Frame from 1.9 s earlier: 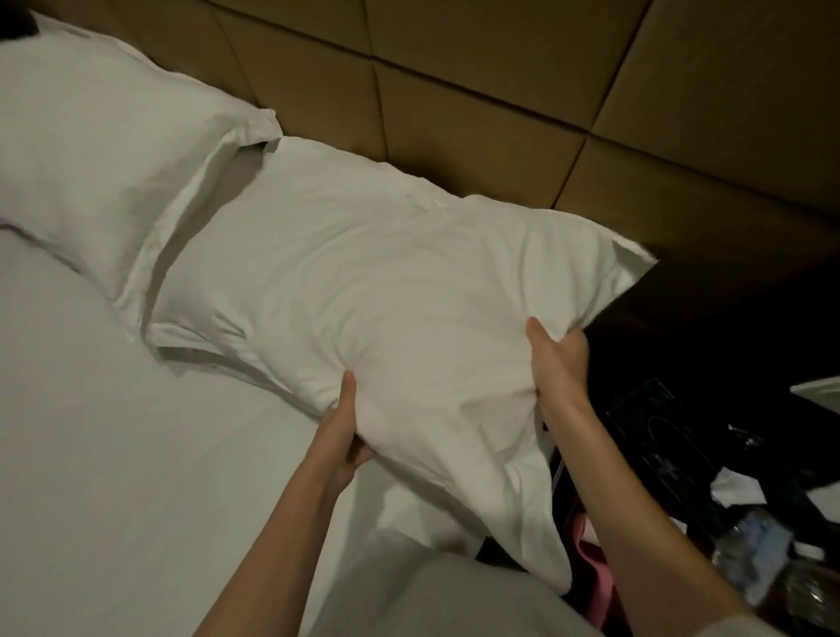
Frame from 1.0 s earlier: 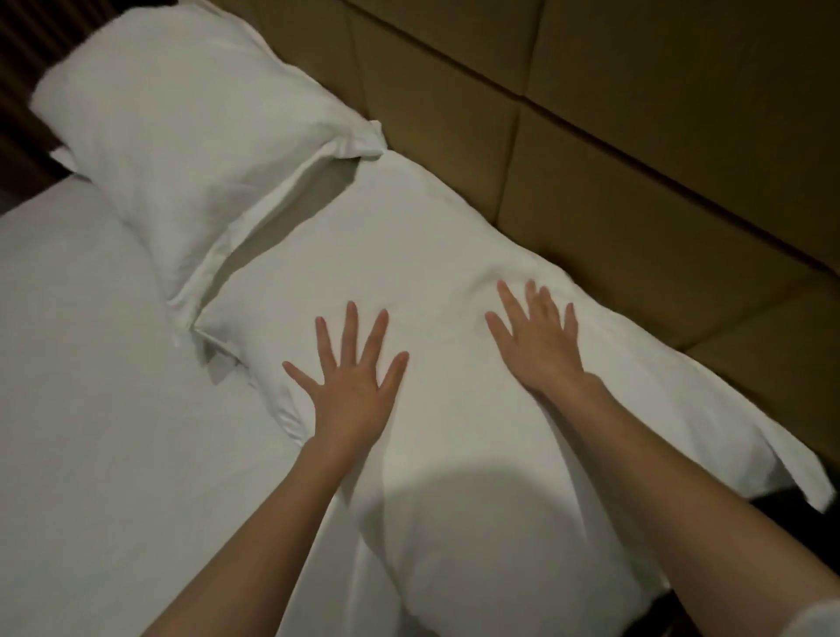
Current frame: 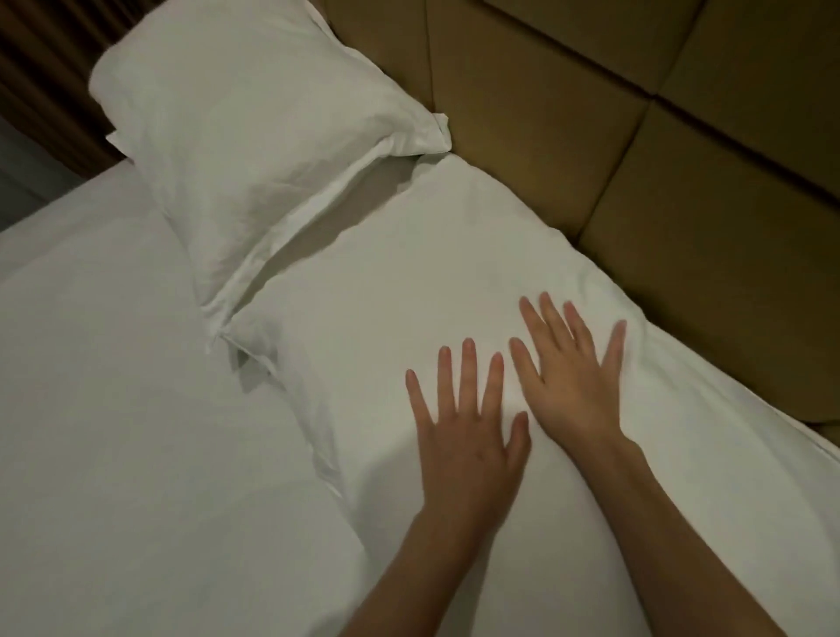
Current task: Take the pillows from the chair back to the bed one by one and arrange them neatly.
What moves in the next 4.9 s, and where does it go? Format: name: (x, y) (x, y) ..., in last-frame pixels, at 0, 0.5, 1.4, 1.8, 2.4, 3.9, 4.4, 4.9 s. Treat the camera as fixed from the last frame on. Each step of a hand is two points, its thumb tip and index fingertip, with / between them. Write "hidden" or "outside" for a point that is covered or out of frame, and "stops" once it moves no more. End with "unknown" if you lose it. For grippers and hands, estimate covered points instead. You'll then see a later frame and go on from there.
white pillow: (538, 420) (558, 534) outside hidden hidden hidden hidden hidden
left hand: (525, 411)/(496, 357) outside/(624, 587) outside outside unknown
right hand: (512, 341)/(525, 298) (745, 612)/(806, 571) outside outside outside unknown

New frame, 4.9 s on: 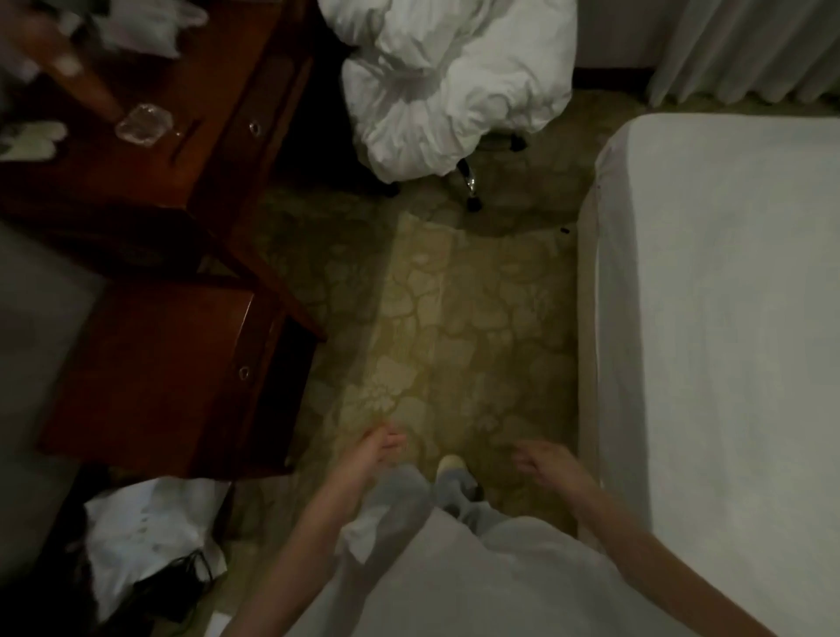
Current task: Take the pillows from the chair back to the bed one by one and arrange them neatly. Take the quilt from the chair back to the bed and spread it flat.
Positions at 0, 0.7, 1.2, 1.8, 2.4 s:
left hand: (387, 425)/(406, 433) (427, 148)/(436, 155) (482, 9)/(486, 21) outside (436, 10)/outside
right hand: (519, 451)/(512, 452) (533, 173)/(528, 180) (549, 63)/(543, 79) outside (467, 11)/(479, 1)

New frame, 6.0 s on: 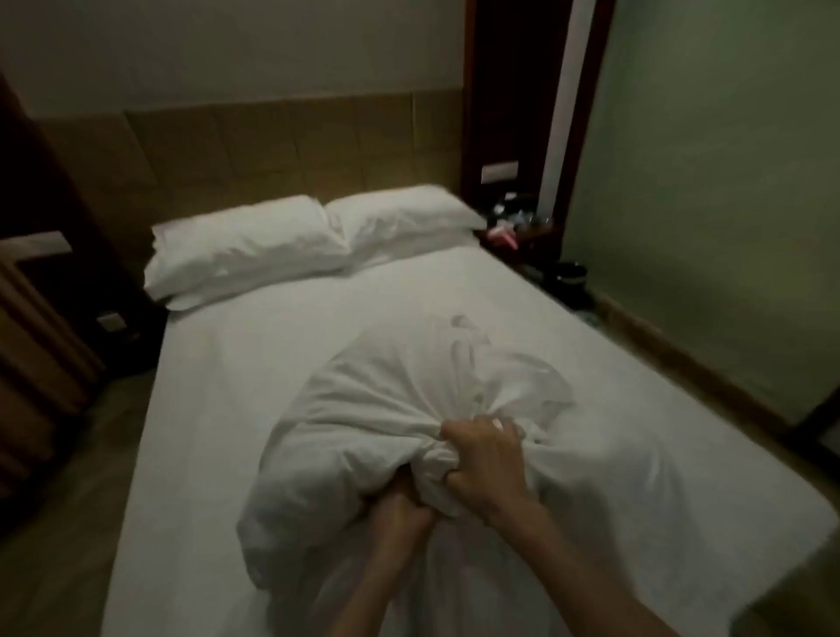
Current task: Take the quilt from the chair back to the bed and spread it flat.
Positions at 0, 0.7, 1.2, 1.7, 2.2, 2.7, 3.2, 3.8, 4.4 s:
white quilt: (453, 466) (469, 496) (470, 609) (459, 575) (460, 507) (437, 464) (451, 475) (404, 490) (404, 490)
left hand: (394, 467)/(403, 498) (451, 522)/(407, 480) outside outside (300, 632)/(305, 623) (321, 551)/(318, 542) (324, 577)/(318, 581) (507, 596)/(475, 546) outside/(468, 611)
right hand: (443, 464)/(447, 447) (495, 494)/(498, 428) outside outside (477, 634)/(473, 623) (417, 524)/(415, 526) (402, 597)/(412, 555) (533, 608)/(526, 558) outside/(552, 595)

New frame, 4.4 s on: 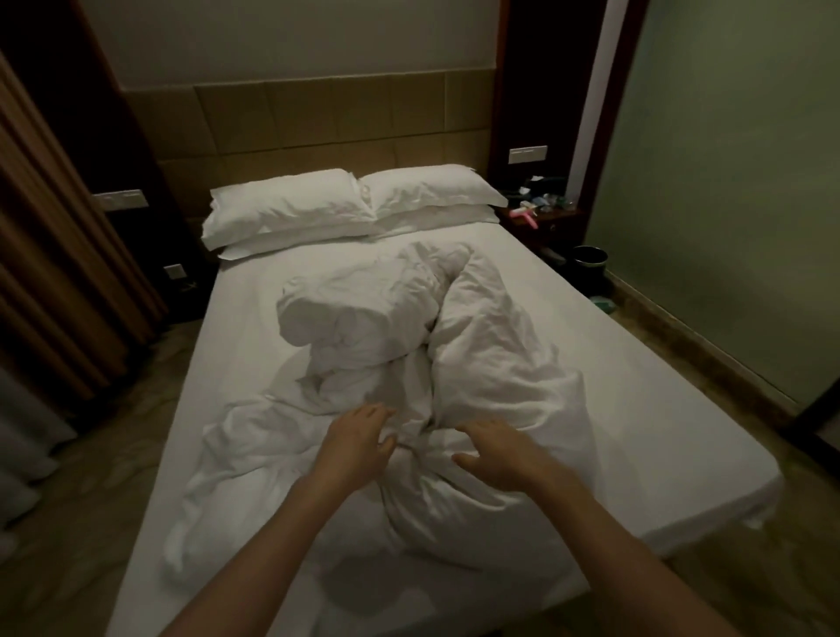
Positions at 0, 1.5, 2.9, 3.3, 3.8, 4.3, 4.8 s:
white quilt: (394, 407) (394, 407) (394, 407) (394, 407) (408, 423) (370, 399) (365, 389)
left hand: (402, 433)/(392, 417) outside (187, 295)/(189, 299) (272, 268)/(291, 263) (294, 268)/(289, 277) unknown
right hand: (450, 453)/(454, 422) outside (197, 325)/(191, 328) (281, 268)/(294, 263) (297, 261)/(308, 267) (219, 248)/(216, 267) (235, 250)/(241, 272)

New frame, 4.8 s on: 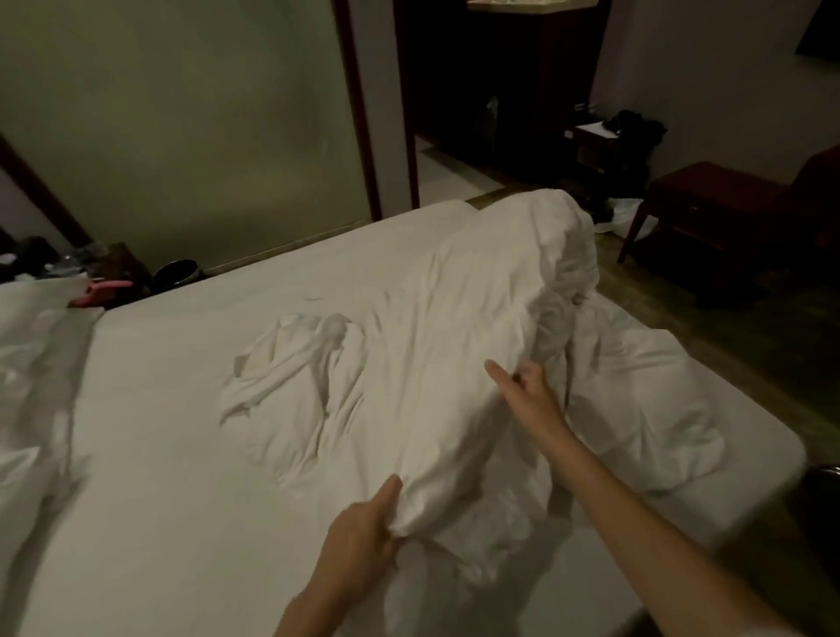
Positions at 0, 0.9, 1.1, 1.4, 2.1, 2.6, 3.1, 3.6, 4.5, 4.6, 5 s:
white quilt: (459, 387) (472, 389) (477, 380) (473, 397) (471, 426) (453, 439) (449, 406) (357, 454) (256, 506) (248, 524) (372, 523)
left hand: (406, 534)/(394, 469) (510, 426)/(498, 398) (490, 419)/(491, 421) (417, 541)/(413, 527) (575, 447)/(563, 366) (421, 475)/(397, 469) (425, 512)/(411, 490) (151, 481)/(128, 508) outside outside outside

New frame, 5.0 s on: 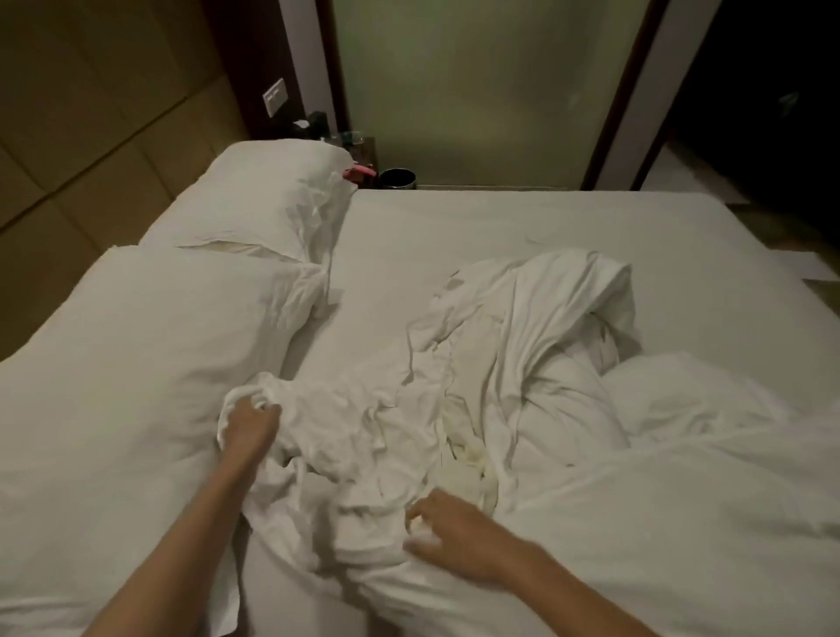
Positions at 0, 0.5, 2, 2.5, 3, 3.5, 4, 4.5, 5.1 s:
white quilt: (538, 453) (517, 415) (495, 434) (431, 403) outside (56, 421) (140, 441) (200, 456) (28, 576)
left hand: (282, 402)/(276, 396) (422, 548)/(399, 528) (371, 478)/(364, 480) (133, 527)/(128, 484) outside outside outside outside outside
right hand: (400, 541)/(404, 509) (471, 425)/(489, 434) (438, 408)/(453, 432) (410, 312)/(440, 342) outside outside (86, 569)/(109, 559) (154, 586)/(224, 517) (43, 523)/(49, 566)

